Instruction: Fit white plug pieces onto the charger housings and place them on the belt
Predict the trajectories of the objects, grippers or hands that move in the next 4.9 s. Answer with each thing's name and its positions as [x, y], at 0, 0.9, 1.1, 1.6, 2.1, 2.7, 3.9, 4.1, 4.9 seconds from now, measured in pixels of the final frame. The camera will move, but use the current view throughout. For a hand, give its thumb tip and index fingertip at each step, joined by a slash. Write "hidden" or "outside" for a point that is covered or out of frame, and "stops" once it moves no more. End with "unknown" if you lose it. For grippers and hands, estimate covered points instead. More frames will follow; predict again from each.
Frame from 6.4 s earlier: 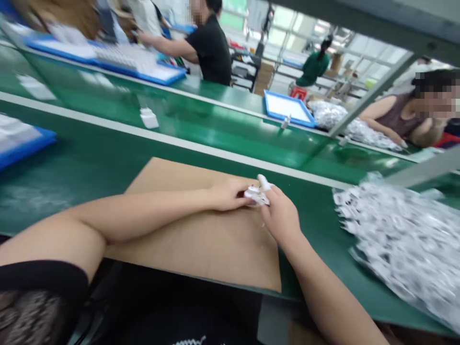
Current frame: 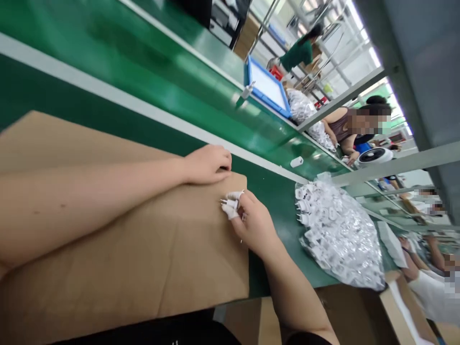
white charger housing: [297, 162] [297, 162] [297, 162] [297, 162] [297, 162] [297, 162] [271, 145] [272, 166] [246, 210]
handful of white plug pieces: [230, 205] [231, 211] [235, 215] [234, 218] [246, 217] [241, 208] [239, 193] [261, 186] [253, 197]
left hand: [230, 175]/[227, 177] [230, 176]/[226, 178] [230, 176]/[226, 178] [230, 176]/[225, 178] [225, 206]/[237, 177] [228, 208]/[236, 174] [248, 146]/[242, 137] [244, 161]/[235, 152] [235, 212]/[229, 200]
right hand: [228, 208]/[228, 207] [232, 212]/[233, 220] [239, 220]/[237, 225] [237, 224]/[235, 230] [252, 221]/[253, 225] [238, 214]/[237, 206] [240, 201]/[236, 191] [256, 185]/[255, 182] [247, 197]/[250, 184]

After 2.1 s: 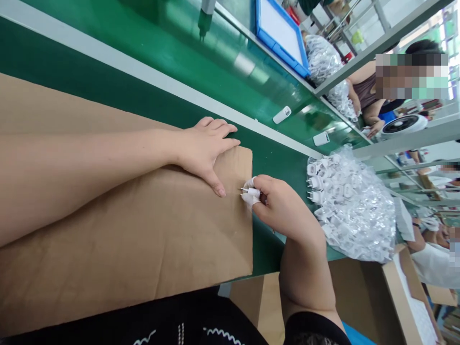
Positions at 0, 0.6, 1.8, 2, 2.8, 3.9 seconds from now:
white charger housing: [282, 115] [282, 115] [262, 97] [252, 117] [236, 178] [230, 184]
handful of white plug pieces: [249, 194] [244, 184] [241, 167] [269, 157] [259, 171] [240, 175]
left hand: [226, 182]/[240, 149] [229, 184]/[239, 145] [253, 108]/[245, 97] [247, 126]/[236, 116] [237, 189]/[229, 175] [238, 184]/[224, 178]
right hand: [256, 198]/[257, 202] [240, 191]/[239, 182] [242, 176]/[238, 164] [263, 156]/[261, 153] [251, 171]/[255, 155] [246, 179]/[237, 182]

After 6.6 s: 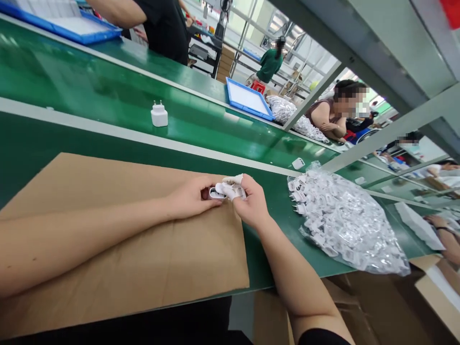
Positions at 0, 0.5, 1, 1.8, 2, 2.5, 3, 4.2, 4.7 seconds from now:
white charger housing: [216, 194] [209, 193] [209, 192] [221, 150] [207, 130] [192, 122] [248, 147] hidden hidden
handful of white plug pieces: [231, 190] [225, 194] [226, 192] [238, 181] [237, 181] [241, 180] [245, 180] hidden hidden
left hand: [223, 203]/[227, 189] [224, 203]/[216, 199] [224, 202]/[217, 199] [217, 157]/[205, 160] [205, 132]/[196, 137] [199, 134]/[181, 111] [243, 162]/[243, 163] unknown
right hand: [228, 191]/[222, 185] [229, 195]/[221, 191] [232, 197]/[224, 195] [221, 181]/[231, 164] [224, 178]/[232, 165] [231, 178]/[233, 168] [227, 173]/[248, 151] [310, 185]/[318, 182] [315, 185]/[323, 181]

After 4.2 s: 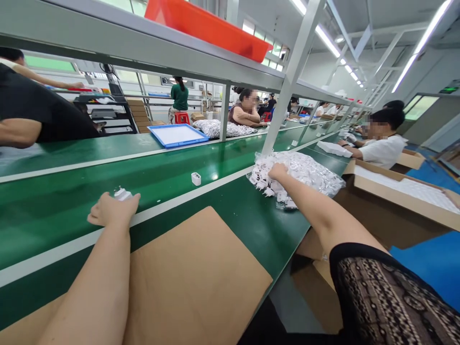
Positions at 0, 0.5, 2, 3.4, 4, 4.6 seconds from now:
white charger housing: [195, 178] [195, 178] [156, 192] [149, 187] [145, 193] [171, 227]
handful of white plug pieces: hidden hidden [226, 171] [221, 168] [214, 198] [200, 229]
right hand: [263, 171]/[267, 165] [268, 168]/[270, 162] [222, 169]/[234, 160] [221, 172]/[221, 164] [208, 192]/[206, 189] [200, 232]/[195, 229]

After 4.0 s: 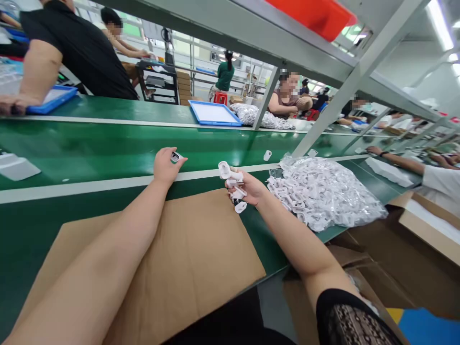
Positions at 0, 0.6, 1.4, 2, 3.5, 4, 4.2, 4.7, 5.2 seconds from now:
white charger housing: [175, 157] [190, 192] [193, 216] [191, 218] [162, 159] [154, 162] stops
white charger housing: [267, 155] [267, 155] [267, 155] [267, 155] [267, 155] [267, 155] [220, 161] [208, 197] [209, 208]
handful of white plug pieces: [233, 180] [213, 204] [218, 203] [209, 213] [235, 189] [208, 225] [206, 226] [227, 194] [223, 198]
left hand: [185, 158]/[178, 149] [203, 193]/[189, 186] [206, 222]/[202, 213] [207, 222]/[204, 213] [167, 156]/[149, 147] [208, 171]/[217, 156] [208, 168]/[212, 162] [210, 196]/[200, 195] [219, 215]/[218, 204]
right hand: [229, 173]/[227, 170] [212, 206]/[208, 203] [214, 202]/[209, 198] [213, 212]/[205, 214] [241, 195]/[236, 191] [213, 227]/[203, 222] [211, 230]/[199, 221] [226, 194]/[219, 191] [224, 197]/[217, 196]

